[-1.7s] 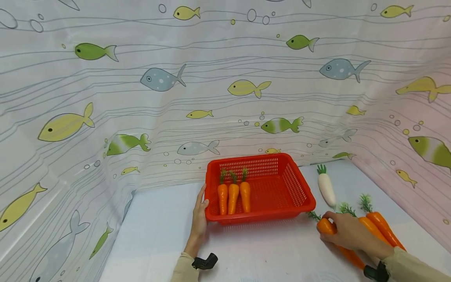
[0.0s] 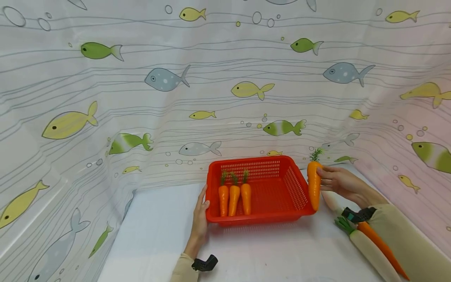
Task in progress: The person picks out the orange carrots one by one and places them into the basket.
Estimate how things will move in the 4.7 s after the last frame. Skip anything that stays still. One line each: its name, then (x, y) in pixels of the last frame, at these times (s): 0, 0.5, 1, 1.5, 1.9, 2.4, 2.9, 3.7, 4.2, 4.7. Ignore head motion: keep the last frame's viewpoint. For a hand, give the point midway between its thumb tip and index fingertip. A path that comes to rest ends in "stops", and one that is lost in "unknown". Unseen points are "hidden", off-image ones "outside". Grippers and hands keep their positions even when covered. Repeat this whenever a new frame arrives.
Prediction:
orange carrot: (314, 185) (292, 177) (274, 180) (263, 182) (258, 184) (257, 193) stops
right hand: (312, 170) (289, 163) (272, 167) (261, 169) (257, 172) (253, 183) (253, 186) (254, 190) (255, 189) (270, 176)

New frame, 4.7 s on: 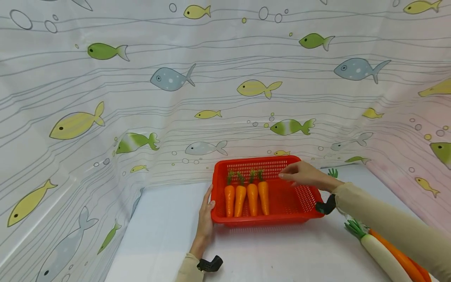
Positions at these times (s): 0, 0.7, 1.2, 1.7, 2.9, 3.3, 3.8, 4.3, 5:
orange carrot: (395, 252) (395, 252) (395, 252) (400, 256) (376, 230) (358, 205) (327, 189) (302, 181) (279, 188)
right hand: (277, 177) (341, 189) (375, 225) (378, 238) (361, 213) (351, 188) (324, 174) (299, 168) (276, 175)

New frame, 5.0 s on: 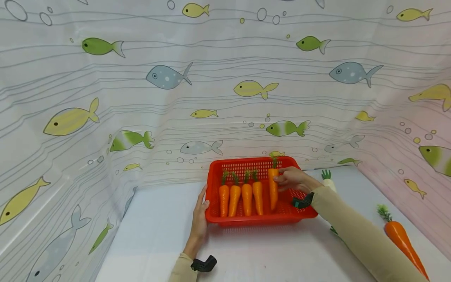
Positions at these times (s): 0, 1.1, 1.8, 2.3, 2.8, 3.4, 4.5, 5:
orange carrot: (273, 188) (267, 195) stops
right hand: (271, 176) (263, 188) (263, 188) (263, 182) (282, 168) (324, 179) unknown

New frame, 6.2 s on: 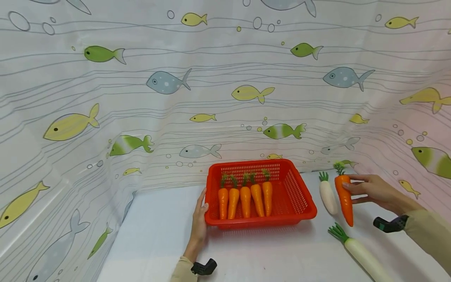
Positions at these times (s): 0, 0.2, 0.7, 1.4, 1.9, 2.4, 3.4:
dark orange carrot: (345, 199) (337, 194) (317, 185) (290, 187) (283, 193) (283, 196) hidden
right hand: (341, 183) (332, 178) (314, 169) (285, 174) (277, 182) (276, 186) unknown

